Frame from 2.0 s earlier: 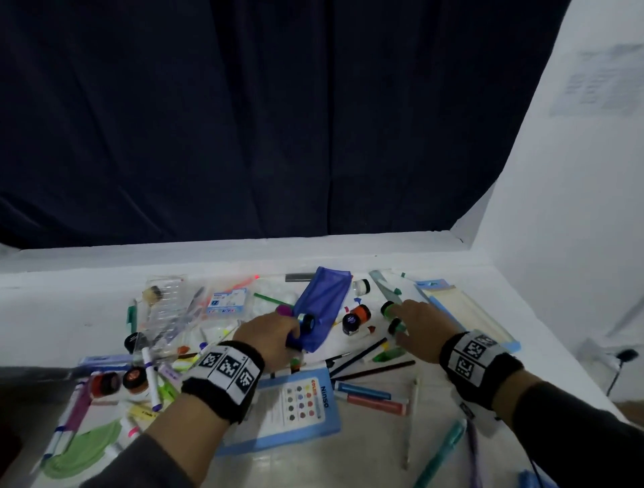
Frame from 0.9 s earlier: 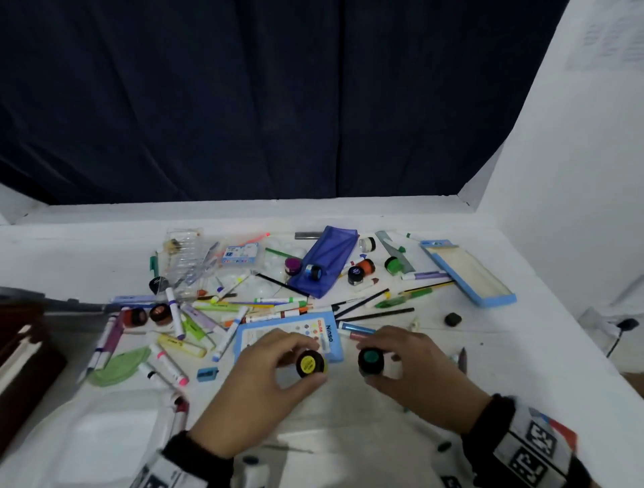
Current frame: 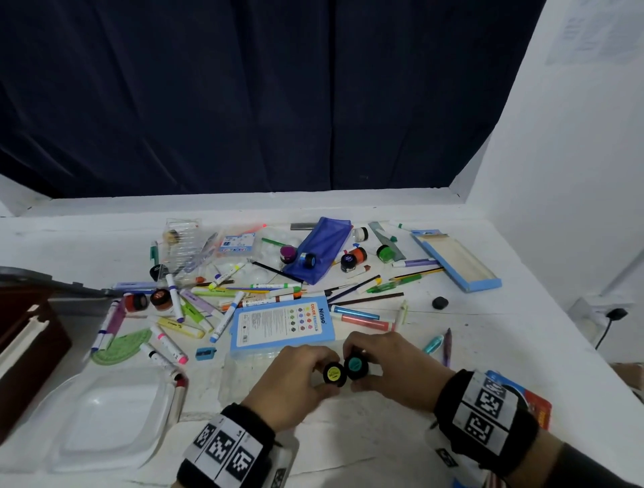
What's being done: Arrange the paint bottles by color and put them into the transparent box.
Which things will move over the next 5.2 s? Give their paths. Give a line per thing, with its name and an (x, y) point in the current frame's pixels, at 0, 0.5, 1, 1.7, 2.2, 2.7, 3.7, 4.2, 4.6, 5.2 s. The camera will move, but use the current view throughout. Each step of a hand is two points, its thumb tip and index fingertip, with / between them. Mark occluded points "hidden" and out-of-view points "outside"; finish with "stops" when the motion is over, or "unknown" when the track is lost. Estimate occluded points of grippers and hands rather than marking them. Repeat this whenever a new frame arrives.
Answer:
light blue paint bottle: (307, 260) (307, 260) (307, 260) (307, 260) (307, 253) (309, 255) (276, 349) (281, 382) stops
dark blue paint bottle: (348, 262) (348, 262) (348, 262) (348, 262) (347, 260) (344, 261) (320, 335) (311, 378) (309, 378) (305, 379)
left hand: (342, 382)/(345, 358) (344, 385)/(346, 362) (338, 382)/(346, 373) (316, 294)/(315, 282) (306, 256)/(317, 249) (309, 259)/(310, 254) (285, 367)/(282, 336) (288, 396)/(294, 363) (286, 396)/(295, 373) (297, 355)/(296, 327)
right hand: (350, 383)/(347, 361) (352, 386)/(345, 368) (353, 380)/(345, 364) (354, 303)/(351, 300) (351, 255)/(344, 253) (346, 261)/(338, 254) (318, 350)/(314, 329) (306, 388)/(296, 373) (306, 385)/(295, 373) (310, 344)/(306, 326)

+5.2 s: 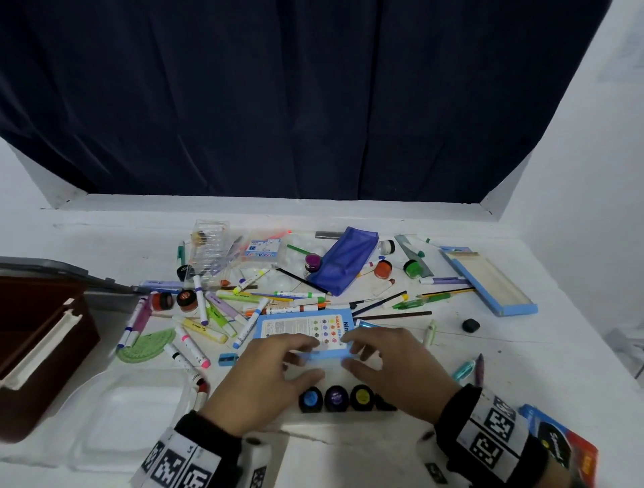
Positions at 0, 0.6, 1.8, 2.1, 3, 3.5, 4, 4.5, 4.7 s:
purple paint bottle: (313, 263) (314, 254) (284, 259) (237, 342) (246, 394) (258, 393) (255, 399) (262, 394) (262, 394)
orange paint bottle: (382, 269) (383, 262) (371, 265) (328, 349) (281, 399) (286, 397) stops
left hand: (325, 370)/(325, 341) (318, 253)/(319, 233) (287, 245)/(298, 247) (257, 340)/(269, 336) (259, 422)/(262, 388) (265, 414)/(269, 396) (258, 433)/(268, 393) (288, 344)/(288, 329) (331, 297)/(328, 288)
right hand: (340, 360)/(335, 340) (387, 259)/(384, 251) (362, 273)/(362, 257) (307, 369)/(321, 341) (273, 404)/(268, 394) (278, 407)/(274, 394) (272, 414)/(276, 391) (313, 330)/(311, 321) (367, 292)/(367, 286)

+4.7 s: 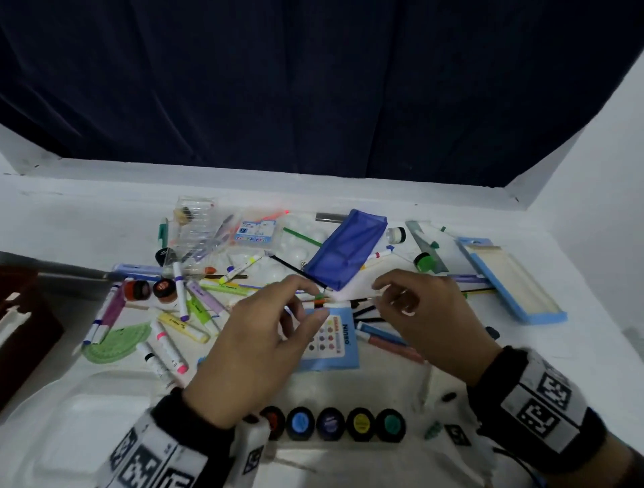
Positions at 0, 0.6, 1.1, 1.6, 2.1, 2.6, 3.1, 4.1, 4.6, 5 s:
white paint bottle: (395, 235) (400, 233) (400, 239) (381, 212) (355, 381) (359, 391) (358, 391) hidden hidden hidden
green paint bottle: (424, 263) (428, 259) (423, 261) (436, 249) (388, 379) (386, 390) (384, 391) hidden hidden hidden
red paint bottle: (137, 290) (137, 290) (137, 290) (137, 290) (137, 290) (137, 290) (137, 290) hidden hidden (152, 269)
brown paint bottle: (165, 290) (165, 290) (165, 290) (165, 290) (165, 290) (165, 290) (165, 290) (165, 290) (163, 287) (179, 259)
left hand: (328, 314)/(325, 300) (405, 237)/(401, 216) (397, 243)/(400, 234) (397, 221)/(397, 197) (369, 406)/(370, 380) (366, 393)/(370, 377) (362, 387)/(363, 364) (139, 282)/(136, 274) (141, 285)/(143, 275) (145, 269)/(154, 258)
right hand: (374, 301)/(373, 293) (430, 254)/(422, 244) (427, 263)/(421, 253) (428, 263)/(434, 236) (386, 401)/(376, 372) (381, 392)/(372, 373) (375, 383)/(362, 361) (161, 277)/(157, 270) (163, 286)/(160, 279) (177, 263)/(175, 258)

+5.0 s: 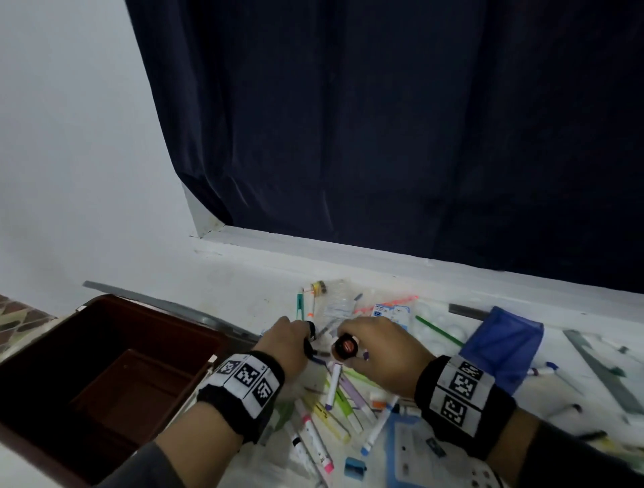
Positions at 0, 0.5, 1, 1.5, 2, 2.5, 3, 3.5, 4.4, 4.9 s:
red paint bottle: (308, 347) (402, 359) outside outside outside outside stops
brown paint bottle: (345, 348) (463, 407) outside outside outside stops
black paint bottle: (308, 330) (308, 330) (308, 330) (308, 330) (308, 330) (308, 330) (308, 330) (305, 316) (299, 290) (299, 276)
left hand: (303, 346)/(308, 335) (417, 367)/(410, 342) outside outside outside outside (436, 487)/(437, 476) (318, 323)/(314, 306) (303, 292)/(300, 281) (306, 273)/(302, 263)
right hand: (344, 353)/(342, 347) (455, 424)/(460, 409) outside outside outside outside outside/(468, 470) (356, 347)/(349, 338) (316, 285)/(312, 277) (331, 282)/(321, 274)

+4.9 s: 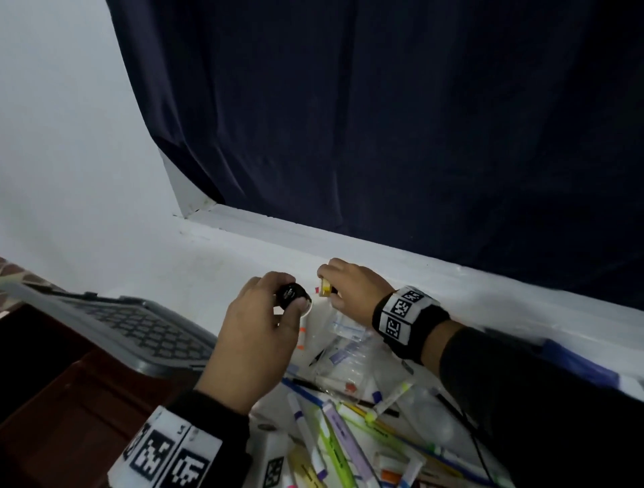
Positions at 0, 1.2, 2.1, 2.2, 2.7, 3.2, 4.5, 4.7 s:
black paint bottle: (292, 297) outside outside outside outside outside outside outside
ochre yellow paint bottle: (327, 288) outside outside outside outside outside outside outside
left hand: (301, 293)/(297, 277) outside outside outside outside outside outside outside
right hand: (336, 294)/(325, 282) outside outside outside outside unknown

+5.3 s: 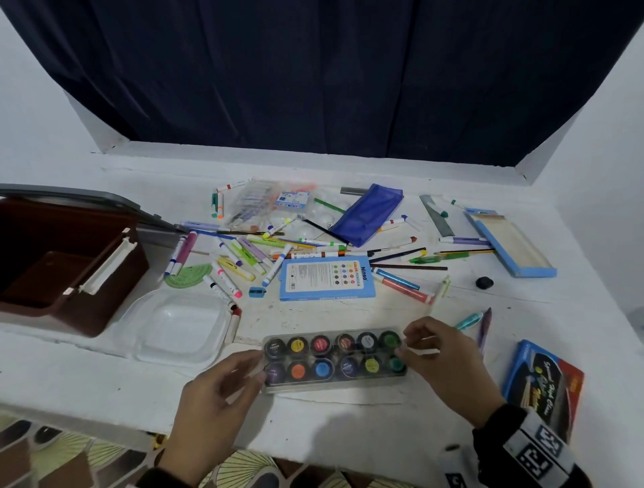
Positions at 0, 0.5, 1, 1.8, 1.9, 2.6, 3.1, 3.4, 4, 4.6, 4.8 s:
yellow paint bottle: (371, 365) (371, 365) (371, 365) (371, 365) (372, 365) (368, 366) (359, 343) (277, 328) (105, 296) (70, 254) (69, 255)
light blue paint bottle: (322, 369) (322, 369) (322, 369) (323, 369) (322, 369) (322, 369) (304, 345) (210, 321) (9, 288) outside outside
dark blue paint bottle: (348, 367) (347, 368) (346, 367) (347, 366) (348, 366) (347, 367) (334, 344) (250, 324) (75, 293) (45, 252) (46, 256)
purple paint bottle: (274, 374) (274, 374) (275, 373) (273, 373) (273, 373) (274, 374) (251, 347) (153, 311) outside outside outside
orange paint bottle: (298, 371) (298, 371) (298, 370) (298, 371) (298, 371) (299, 371) (278, 345) (182, 316) outside outside outside
red paint bottle: (320, 345) (320, 344) (321, 345) (321, 345) (320, 345) (321, 345) (305, 316) (222, 290) (33, 258) (12, 227) (16, 235)
brown paint bottle: (345, 342) (344, 343) (345, 344) (345, 344) (344, 344) (344, 343) (333, 316) (259, 294) (92, 262) (60, 232) (59, 237)
black paint bottle: (275, 348) (274, 348) (275, 348) (275, 348) (275, 348) (275, 348) (253, 316) (167, 280) outside outside outside
ochre yellow paint bottle: (297, 345) (297, 345) (298, 345) (297, 345) (297, 346) (297, 346) (279, 314) (194, 284) outside outside outside
transparent hinged paint box: (334, 358) (334, 358) (335, 358) (334, 358) (334, 358) (330, 358) (315, 331) (227, 308) (39, 275) (16, 240) (19, 246)
left hand: (264, 382)/(268, 365) (270, 374)/(266, 349) (273, 372)/(257, 355) (272, 377)/(259, 374) (273, 377)/(261, 374) (273, 375)/(263, 367) (238, 349)/(232, 313) (127, 317)/(132, 282) outside outside outside
right hand: (396, 353)/(404, 341) (391, 354)/(398, 328) (389, 346)/(408, 328) (387, 345)/(393, 331) (386, 345)/(388, 324) (347, 387)/(333, 324) (338, 372)/(327, 301) (256, 350)/(259, 277) (69, 315)/(79, 246) (27, 269)/(54, 227) (26, 269)/(56, 239)

